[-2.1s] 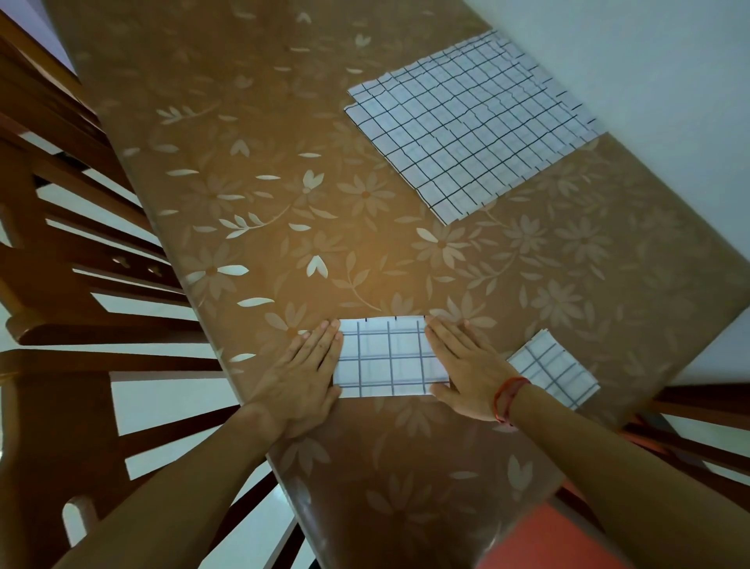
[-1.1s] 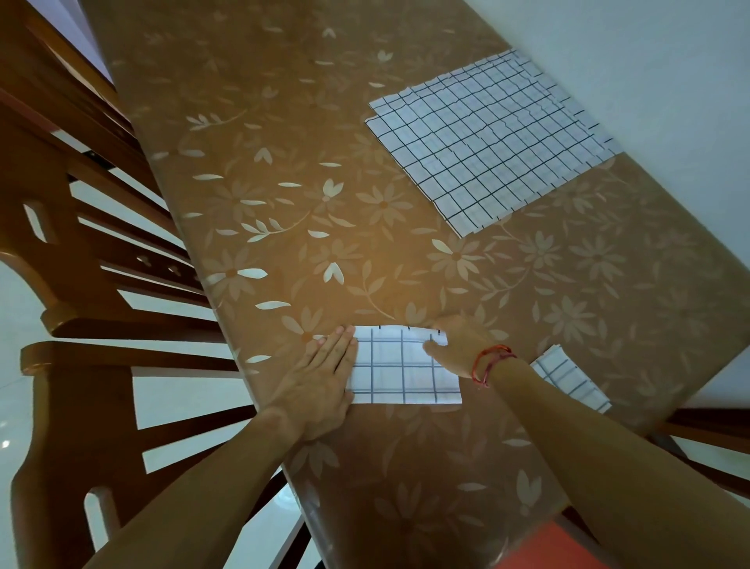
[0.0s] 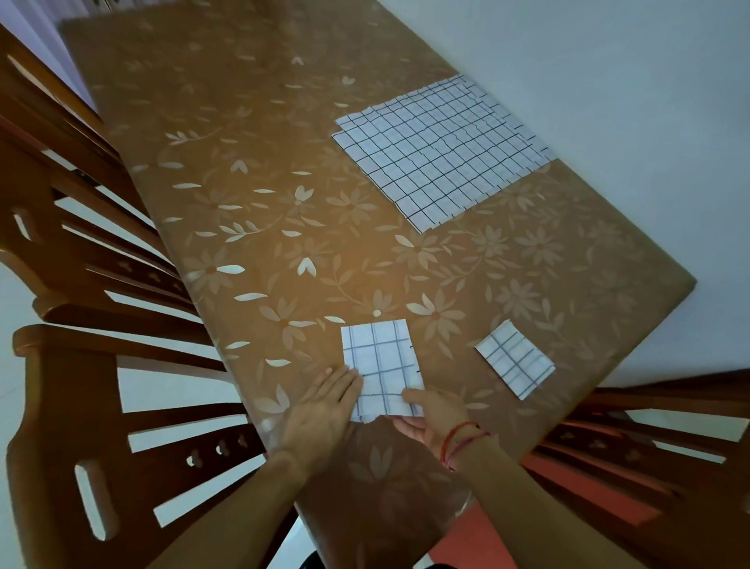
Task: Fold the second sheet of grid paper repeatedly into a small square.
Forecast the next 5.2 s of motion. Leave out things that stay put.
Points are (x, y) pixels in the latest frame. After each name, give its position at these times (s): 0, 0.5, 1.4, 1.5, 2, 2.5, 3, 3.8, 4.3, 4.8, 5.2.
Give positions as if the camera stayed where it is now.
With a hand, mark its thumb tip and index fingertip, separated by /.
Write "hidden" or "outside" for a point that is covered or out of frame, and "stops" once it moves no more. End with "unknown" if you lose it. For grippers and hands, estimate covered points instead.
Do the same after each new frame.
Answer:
small folded grid sheet: (381, 368) (384, 386) (381, 369) (381, 367) (379, 363) (381, 363) (387, 357) (376, 364) stops
left hand: (353, 419)/(352, 388) (354, 430)/(350, 411) (345, 390)/(350, 364) (344, 386)/(349, 364) (345, 375)/(345, 355) (343, 372)/(348, 347) (344, 376)/(347, 344) (343, 376)/(346, 343) (346, 380)/(354, 347) (355, 350)/(367, 338) (359, 350)/(355, 340)
right hand: (398, 395)/(402, 391) (425, 438)/(423, 399) (406, 381)/(416, 386) (406, 376)/(415, 383) (403, 361)/(412, 365) (402, 362)/(415, 340) (355, 371)/(355, 338) (404, 376)/(403, 342) (398, 380)/(392, 335) (388, 352)/(380, 329) (393, 350)/(387, 363)

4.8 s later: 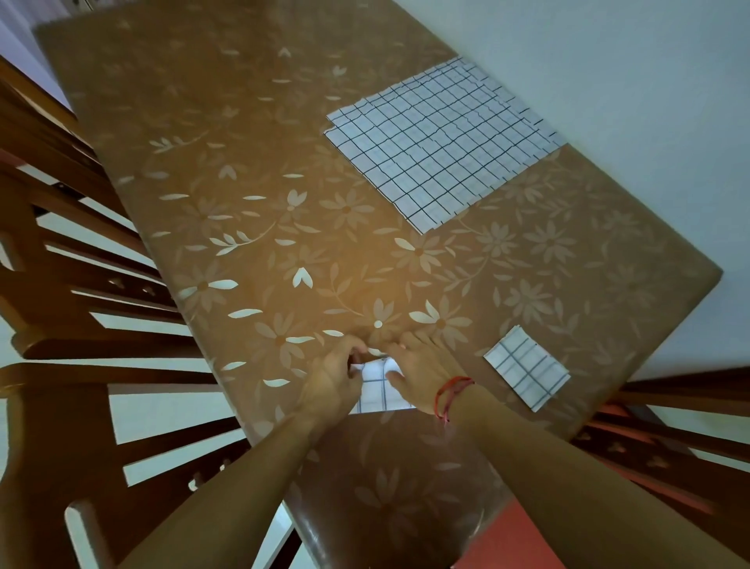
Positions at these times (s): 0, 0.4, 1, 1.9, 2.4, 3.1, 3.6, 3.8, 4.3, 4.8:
small folded grid sheet: (379, 386) (376, 393) (348, 372) (309, 356) (294, 330) (287, 327) (296, 316) (295, 317) (287, 331) (291, 330)
left hand: (355, 368)/(368, 356) (359, 371)/(354, 360) (320, 377)/(322, 367) (272, 375)/(268, 372) (265, 348)/(260, 347) (247, 329)/(250, 325) (282, 355)/(271, 324) (281, 357)/(272, 323) (276, 360)/(269, 323) (266, 380)/(266, 341)
right hand: (390, 369)/(381, 343) (394, 371)/(388, 386) (374, 367)/(378, 358) (344, 331)/(334, 331) (329, 313)/(323, 315) (321, 305)/(316, 290) (282, 344)/(264, 316) (286, 348)/(274, 313) (306, 333)/(303, 299) (322, 363)/(330, 321)

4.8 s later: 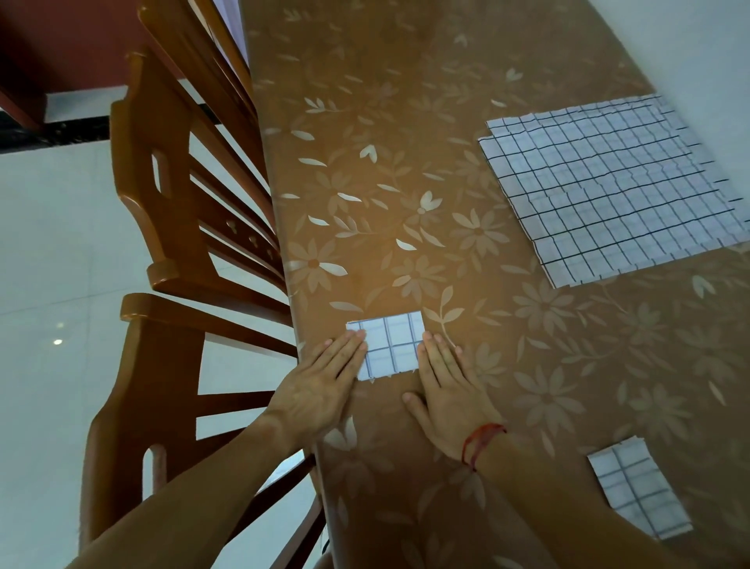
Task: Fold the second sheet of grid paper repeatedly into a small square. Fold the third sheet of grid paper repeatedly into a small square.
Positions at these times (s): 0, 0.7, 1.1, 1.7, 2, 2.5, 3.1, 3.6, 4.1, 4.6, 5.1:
left hand: (347, 385)/(358, 344) (333, 340)/(351, 331) (340, 345)/(355, 333) (341, 343)/(359, 332) (344, 338)/(364, 332) (378, 366)/(363, 327) (375, 470)/(339, 375) outside outside outside outside
right hand: (408, 392)/(427, 348) (441, 308)/(424, 332) (430, 303)/(412, 323) (431, 306)/(411, 323) (439, 317)/(430, 330) (466, 355)/(460, 334) (473, 453)/(485, 377) (195, 553)/(215, 416) outside outside outside

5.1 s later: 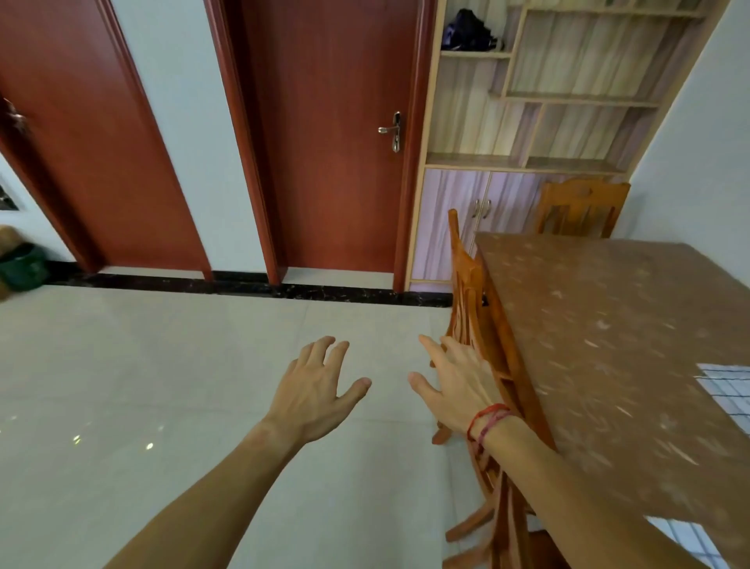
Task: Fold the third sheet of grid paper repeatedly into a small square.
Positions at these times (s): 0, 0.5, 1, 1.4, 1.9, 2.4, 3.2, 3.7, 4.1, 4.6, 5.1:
large white grid sheet: (731, 392) (731, 392) (731, 392) (731, 392) (731, 392) (731, 392) (731, 392) outside outside (743, 379) (661, 334)
left hand: (367, 376)/(343, 342) (394, 274)/(376, 260) (421, 228)/(417, 215) (485, 217)/(491, 210) (585, 251)/(599, 247) (646, 297)/(670, 288) (692, 369)/(709, 367) (706, 397)/(731, 393) (695, 382)/(711, 382) (655, 339)/(674, 344) (594, 303)/(598, 303)
right hand: (411, 367)/(422, 332) (423, 283)/(431, 263) (446, 238)/(458, 223) (516, 239)/(547, 230) (622, 287)/(668, 291) (685, 336)/(739, 347) (729, 402)/outside outside (742, 442)/outside (713, 447)/(724, 445) (653, 396)/(656, 398)

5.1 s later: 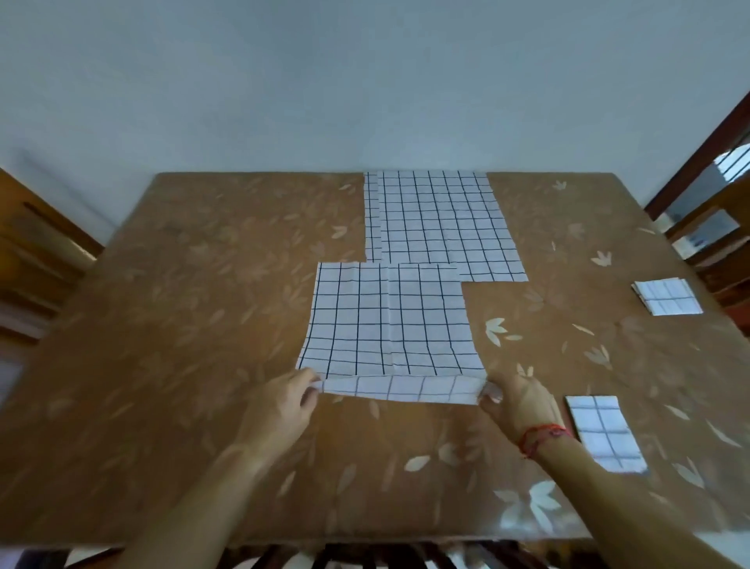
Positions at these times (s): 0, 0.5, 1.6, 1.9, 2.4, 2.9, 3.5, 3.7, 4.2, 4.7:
large white grid sheet: (390, 332) (369, 404) (365, 376) stops
left hand: (313, 393)/(318, 389) (278, 478)/(278, 493) (269, 393)/(267, 365) (312, 432)/(316, 404) (343, 456)/(343, 419) (328, 460)/(324, 427) (286, 453)/(276, 418) (289, 451)/(276, 418) (364, 409)/(359, 374) (366, 416)/(364, 379)
right hand: (488, 396)/(487, 391) (479, 478)/(493, 479) (444, 374)/(453, 370) (440, 378)/(456, 361) (349, 468)/(359, 435) (355, 475)/(368, 423) (423, 467)/(445, 423) (421, 461)/(445, 422) (436, 384)/(444, 385) (440, 350)/(451, 356)

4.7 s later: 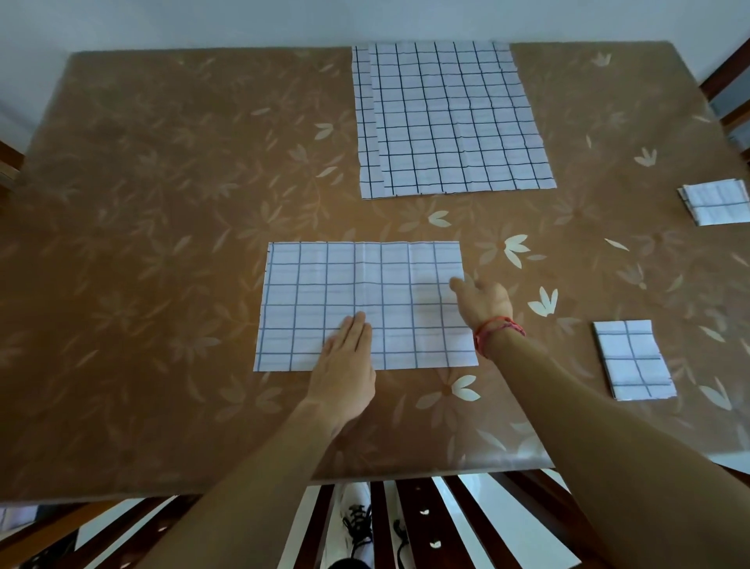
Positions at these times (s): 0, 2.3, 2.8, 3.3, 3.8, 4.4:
large white grid sheet: (366, 305) (385, 393) (387, 376) (376, 352) stops
left hand: (371, 353)/(366, 312) (303, 447)/(340, 405) (322, 401)/(327, 395) (310, 354)/(309, 384) (320, 387)/(308, 354) (363, 443)/(363, 405)
right hand: (456, 277)/(466, 282) (466, 411)/(454, 420) (504, 401)/(495, 384) (435, 330)/(442, 359) (444, 356)/(448, 336) (379, 455)/(378, 405)

